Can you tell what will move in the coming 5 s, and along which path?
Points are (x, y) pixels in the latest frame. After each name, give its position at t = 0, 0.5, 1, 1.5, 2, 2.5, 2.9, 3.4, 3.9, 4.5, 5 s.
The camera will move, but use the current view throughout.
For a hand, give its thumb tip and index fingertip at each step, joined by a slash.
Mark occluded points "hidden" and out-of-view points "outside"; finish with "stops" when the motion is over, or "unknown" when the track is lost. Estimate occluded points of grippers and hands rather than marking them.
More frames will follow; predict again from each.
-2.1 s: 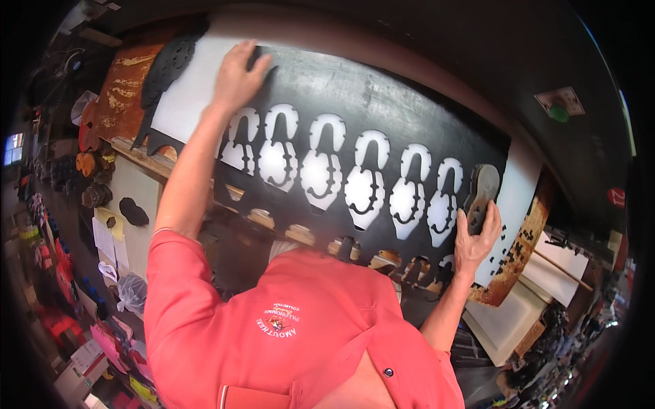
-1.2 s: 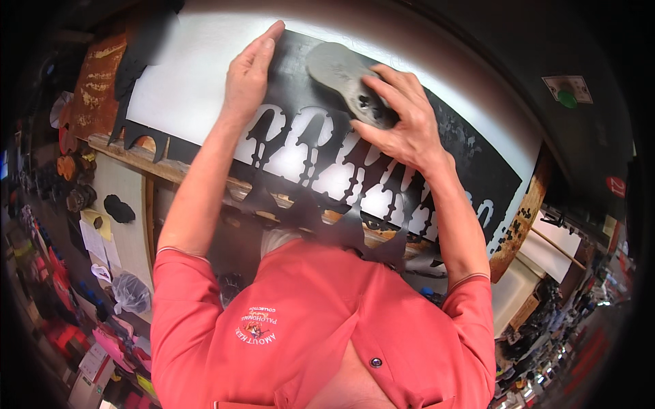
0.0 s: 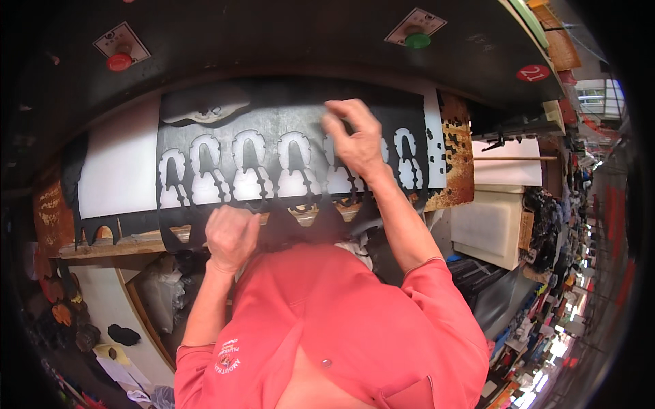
sole-shaped metal cutting die: (208, 106) (208, 106) (208, 106) (208, 106) (200, 112) (276, 59) (286, 91) (309, 104) (301, 115) stops
sliding press table with white cutting board: (266, 148) (251, 137) (254, 134) (244, 139) (248, 151) stops
black rubber sole cutout: hidden hidden hidden hidden hidden (258, 76) (261, 99) (175, 138) (65, 179) (100, 123) (86, 123)
left hand: (255, 213)/(251, 220) (259, 186)/(252, 191) (275, 190)/(268, 192) (285, 214)/(277, 214) (193, 148)/(181, 134) (201, 148)/(188, 136) (254, 119)/(246, 116) (162, 159)/(178, 166) (62, 197)/(72, 194) (93, 131)/(97, 135) (102, 120)/(91, 123)
right hand: (333, 116)/(335, 106) (375, 134)/(376, 138) (364, 143)/(365, 144) (317, 133)/(321, 125) (226, 134)/(215, 99) (291, 71)/(283, 55) (303, 106)/(299, 88) (317, 134)/(325, 102) (313, 145)/(317, 111) (315, 143)/(318, 109) (309, 145)/(315, 113)

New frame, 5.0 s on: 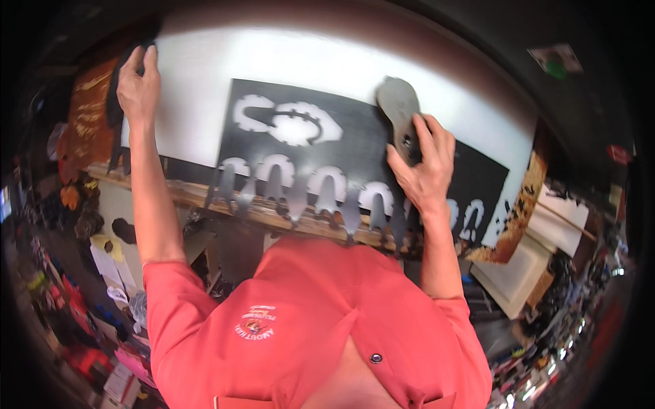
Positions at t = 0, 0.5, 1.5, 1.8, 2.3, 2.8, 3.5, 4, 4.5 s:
sole-shaped metal cutting die: (401, 118) (405, 139) (402, 174) (402, 174) (402, 174) (402, 174) (402, 174) (402, 174) (348, 155)
sliding press table with white cutting board: (333, 123) (333, 123) (357, 141) (359, 160) (345, 173) (369, 167) (397, 147) (419, 163) (400, 154)
left hand: (161, 49)/(149, 48) (316, 101)/(314, 70) (327, 197)/(321, 205) (326, 184)/(317, 188) (317, 164)/(308, 163) (295, 133)/(285, 122) (288, 135)/(275, 123) (293, 218)/(278, 200) (271, 208)/(269, 187)
right hand: (396, 149)/(416, 120) (411, 161)/(411, 126) (466, 168)/(479, 161) (506, 182)/(507, 181) (488, 220)/(486, 219) (411, 183)/(411, 190) (401, 185)/(401, 192) (391, 207)/(414, 206) (311, 178)/(352, 137)

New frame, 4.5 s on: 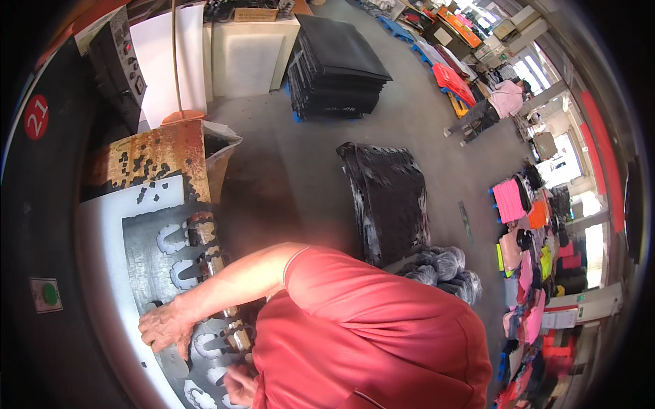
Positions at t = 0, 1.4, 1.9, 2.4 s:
sole-shaped metal cutting die: (168, 350) (138, 333) (113, 292) (113, 260)
sliding press table with white cutting board: (159, 307) (182, 323) stops
black rubber sole cutout: hidden hidden (137, 305) (135, 326)
left hand: (218, 368)/(212, 369) (190, 378)/(176, 375) (153, 296)/(130, 301) (139, 334)/(143, 324)
right hand: (188, 359)/(161, 349) (157, 341)/(133, 326) (110, 290)/(114, 295) (108, 259)/(114, 265)

